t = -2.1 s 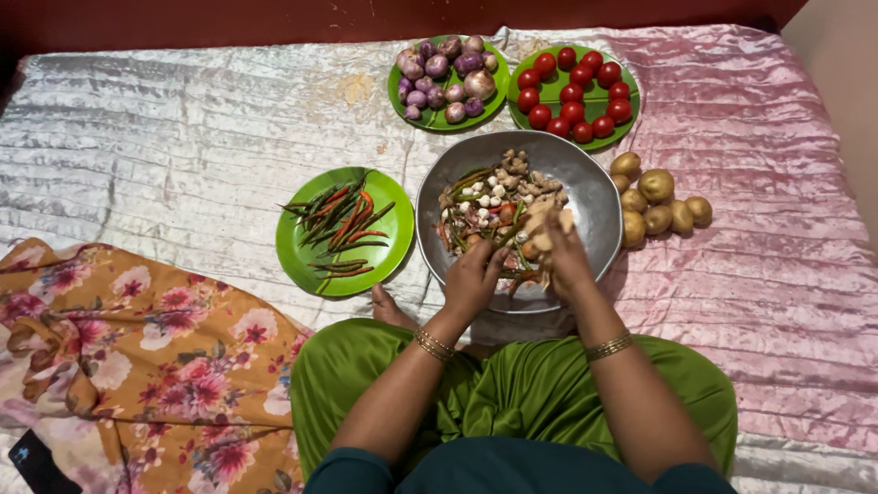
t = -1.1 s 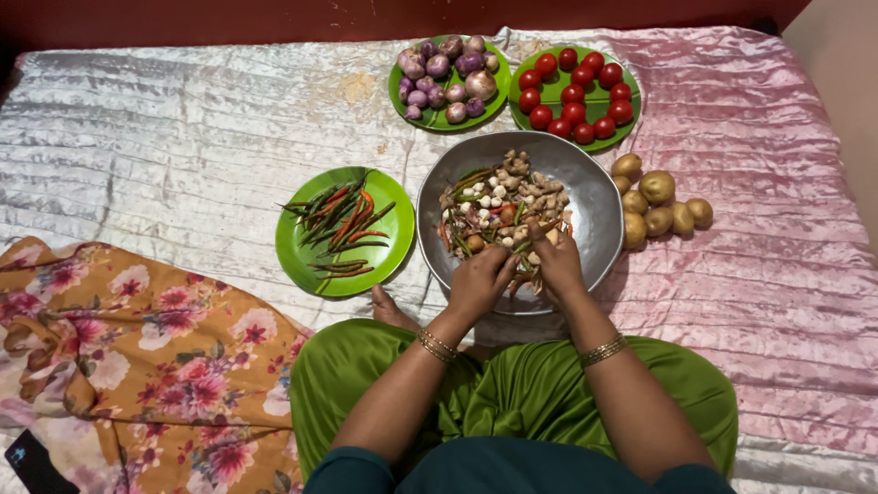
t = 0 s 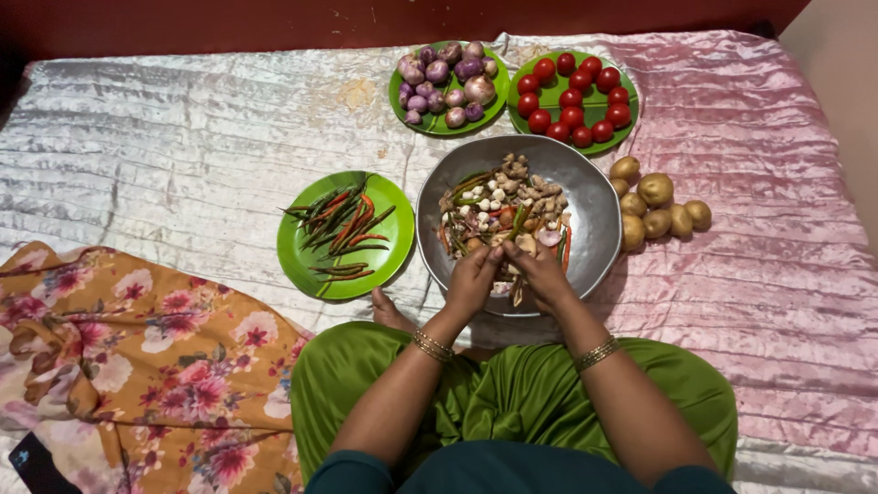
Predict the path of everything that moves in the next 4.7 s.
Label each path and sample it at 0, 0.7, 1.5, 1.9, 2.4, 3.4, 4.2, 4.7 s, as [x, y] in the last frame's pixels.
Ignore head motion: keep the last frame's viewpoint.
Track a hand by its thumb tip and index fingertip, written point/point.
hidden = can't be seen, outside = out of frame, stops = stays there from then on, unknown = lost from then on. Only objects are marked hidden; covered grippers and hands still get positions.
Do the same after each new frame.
large ginger root: [527, 250] [551, 238] [569, 233] [560, 232] [530, 246] [562, 236] [504, 261] [513, 254]
green chili pepper: [517, 225] [520, 241] [530, 238] [505, 228] [520, 230] [525, 240] [506, 233] [505, 235]
left hand: [500, 249]/[498, 268] [505, 253]/[503, 273] [508, 256]/[504, 275] [489, 245]/[498, 259] [499, 251]/[498, 249] [511, 257]/[505, 259] [486, 258]/[487, 250] [487, 247]/[484, 255]
right hand: [509, 245]/[502, 248] [531, 229]/[531, 234] [552, 220]/[553, 219] [562, 217]/[559, 219] [510, 241]/[509, 238] [548, 221]/[544, 219] [504, 270]/[487, 241] [519, 263]/[507, 237]

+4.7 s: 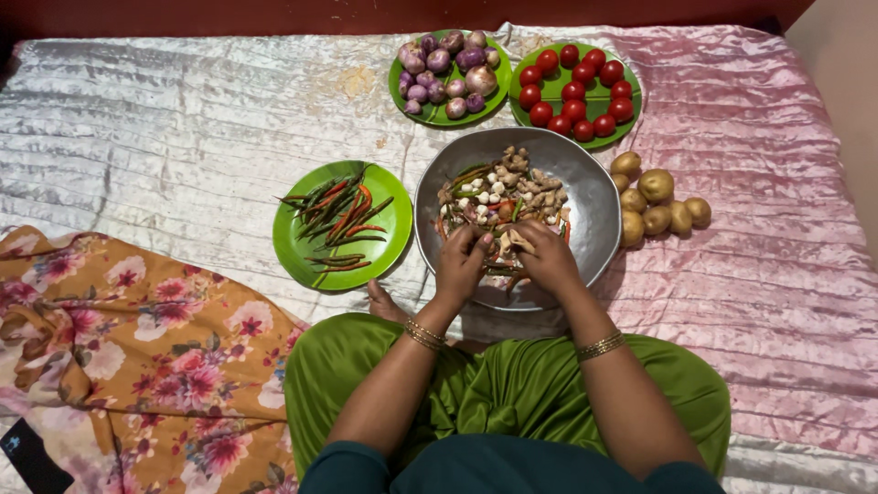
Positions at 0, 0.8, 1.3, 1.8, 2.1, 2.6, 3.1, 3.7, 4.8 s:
large ginger root: [514, 243] [567, 215] [571, 213] [573, 212] [573, 213] [568, 217] [563, 221] [568, 226] [549, 238]
green chili pepper: [508, 224] [335, 196] [353, 217] hidden hidden hidden hidden hidden hidden
left hand: [489, 235]/[486, 243] [318, 202]/[322, 204] [340, 205]/[341, 207] [339, 212]/[347, 217] [358, 201]/[342, 195] [475, 259]/[478, 247] [477, 268]/[472, 261] [491, 237]/[485, 230] [489, 227]/[492, 226]
right hand: [520, 252]/[509, 226] [559, 216]/[558, 209] [563, 212]/[564, 206] [567, 211]/[566, 203] [565, 210]/[564, 203] [559, 216]/[558, 209] [556, 219]/[556, 214] [572, 207]/[559, 211] [536, 220]/[533, 226]

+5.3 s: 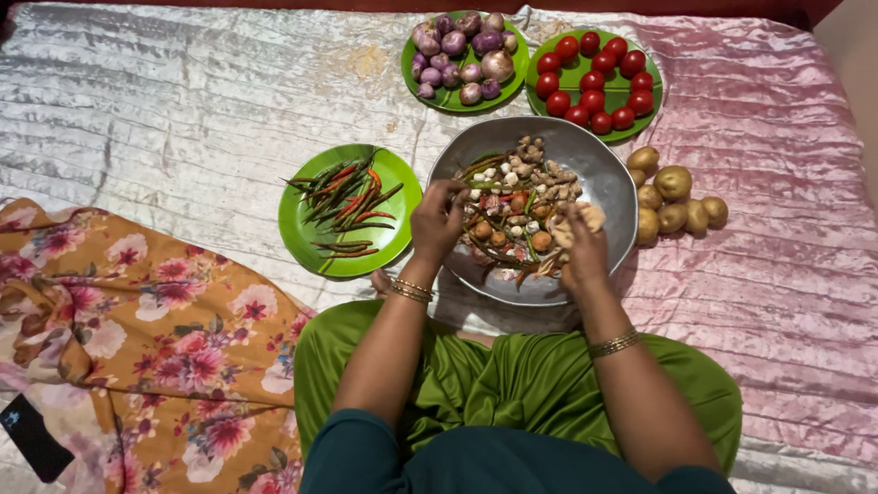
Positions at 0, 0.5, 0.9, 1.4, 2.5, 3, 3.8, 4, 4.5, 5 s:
large ginger root: [573, 225] [547, 241] [553, 238] [594, 223] [549, 237] [548, 238] [571, 231] [575, 230] [612, 221] [550, 238]
long green chili pepper: [480, 185] [566, 212] [572, 214] [545, 214] [556, 205] [557, 211] [566, 216] [566, 216] [510, 192] [561, 214]
left hand: [468, 192]/[462, 190] [521, 240]/[521, 226] [522, 237]/[520, 228] [506, 221]/[505, 217] [516, 229]/[517, 217] [521, 234]/[518, 223] [522, 232]/[521, 224] [522, 229]/[520, 223] [487, 205]/[482, 202] [518, 234]/[516, 235]
right hand: [573, 205]/[564, 213] [534, 224]/[538, 216] [539, 220]/[539, 224] [588, 204]/[600, 197] [531, 223]/[531, 218] [529, 227]/[531, 225] [565, 211]/[560, 212] [573, 208]/[565, 207] [617, 196]/[602, 198] [532, 222]/[525, 223]

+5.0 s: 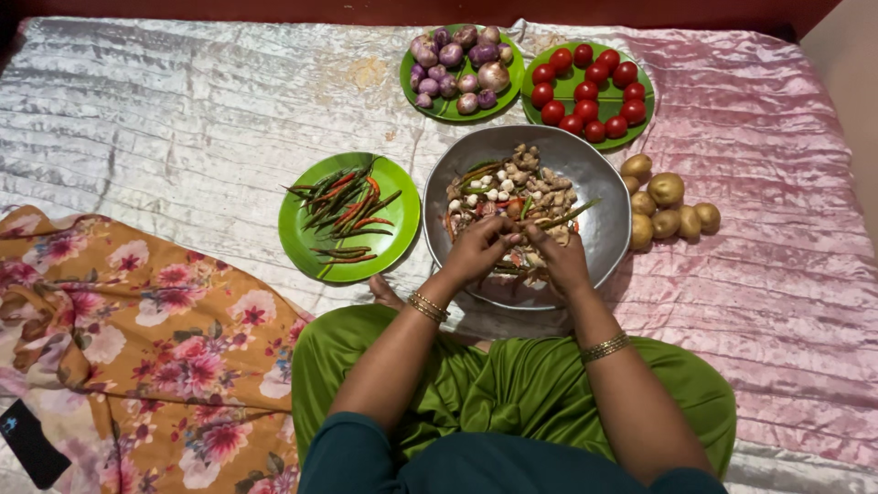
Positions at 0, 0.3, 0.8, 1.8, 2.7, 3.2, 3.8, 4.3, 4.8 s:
large ginger root: [549, 243] [564, 235] [569, 228] [581, 227] [588, 222] [587, 222] [545, 239] [531, 256] [529, 252]
long green chili pepper: [560, 220] [554, 219] [513, 205] [521, 215] [376, 196] [373, 207] [384, 206] stops
left hand: [517, 238]/[516, 240] [509, 229]/[506, 223] [491, 208]/[491, 206] [485, 221]/[481, 212] [359, 205]/[353, 203] [353, 210]/[343, 214] [374, 207]/[360, 203] [458, 220]/[451, 205] [474, 234]/[469, 217]
right hand: [531, 227]/[525, 228] [557, 214]/[542, 218] [567, 209]/[558, 218] [576, 208]/[574, 202] [578, 206]/[580, 204] [575, 204]/[582, 200] [535, 246]/[537, 238] [523, 265]/[525, 239] [530, 263]/[525, 238]

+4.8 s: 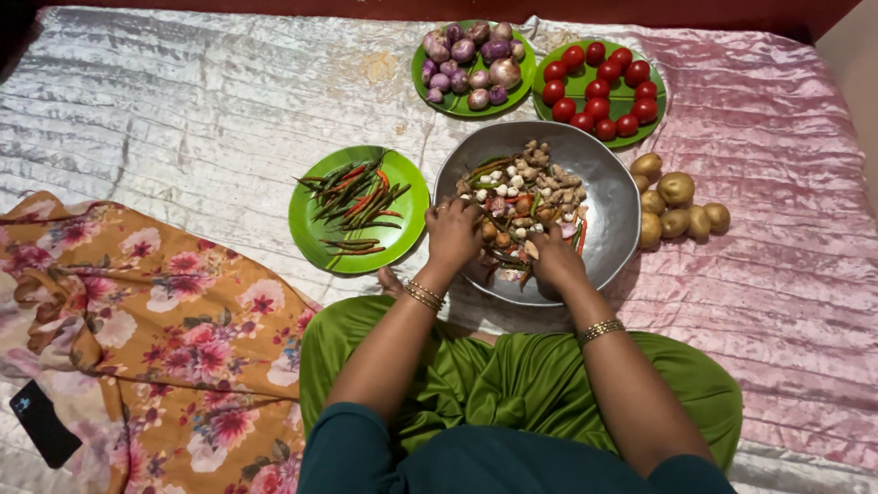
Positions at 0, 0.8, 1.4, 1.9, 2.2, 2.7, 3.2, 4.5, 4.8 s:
large ginger root: [534, 248] [530, 248] [518, 243] [533, 241] [544, 241] [555, 237] [560, 233] [550, 238] [576, 229]
left hand: [479, 228]/[474, 212] [489, 231]/[487, 220] [496, 212]/[498, 222] [512, 235]/[519, 220] [519, 240]/[522, 229] [523, 240]/[525, 227] [511, 230]/[512, 221] [518, 236]/[527, 226] [514, 236]/[525, 225]
right hand: [534, 259]/[529, 234] [538, 260]/[529, 233] [502, 248]/[497, 225] [521, 227]/[518, 230] [530, 223]/[527, 224] [549, 215]/[544, 215] [565, 208]/[553, 212] [539, 219]/[535, 214] [580, 202]/[565, 208]

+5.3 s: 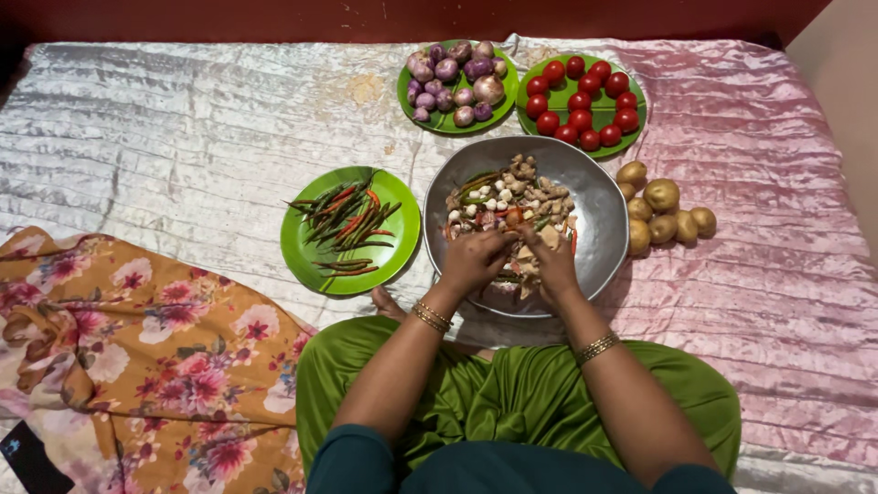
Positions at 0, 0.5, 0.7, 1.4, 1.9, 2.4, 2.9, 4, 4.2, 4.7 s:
large ginger root: [540, 248] [592, 230] [553, 247] [549, 258] [552, 243] [581, 227] [560, 233] [532, 251] [531, 263] [560, 238]
green chili pepper: [535, 228] [510, 212] [492, 197] [303, 192] [337, 193] [361, 208] hidden hidden hidden hidden
reddish chili pepper: hidden hidden hidden hidden hidden hidden hidden [525, 220] [544, 218] [542, 228]
left hand: [511, 247]/[514, 239] [500, 229]/[501, 224] [481, 214]/[480, 208] [300, 219]/[308, 214] [332, 213]/[340, 210] [346, 211]/[354, 215] [340, 204]/[348, 203] [508, 228]/[518, 244] [516, 238]/[525, 238] [528, 232]/[530, 245]
right hand: [530, 229]/[525, 232] [588, 205]/[583, 211] [544, 254]/[550, 244] [538, 287]/[548, 272] [539, 252]/[549, 235] [568, 219]/[566, 217] [546, 221]/[547, 222] [539, 222]/[526, 220] [525, 231]/[513, 236] [549, 213]/[539, 214]

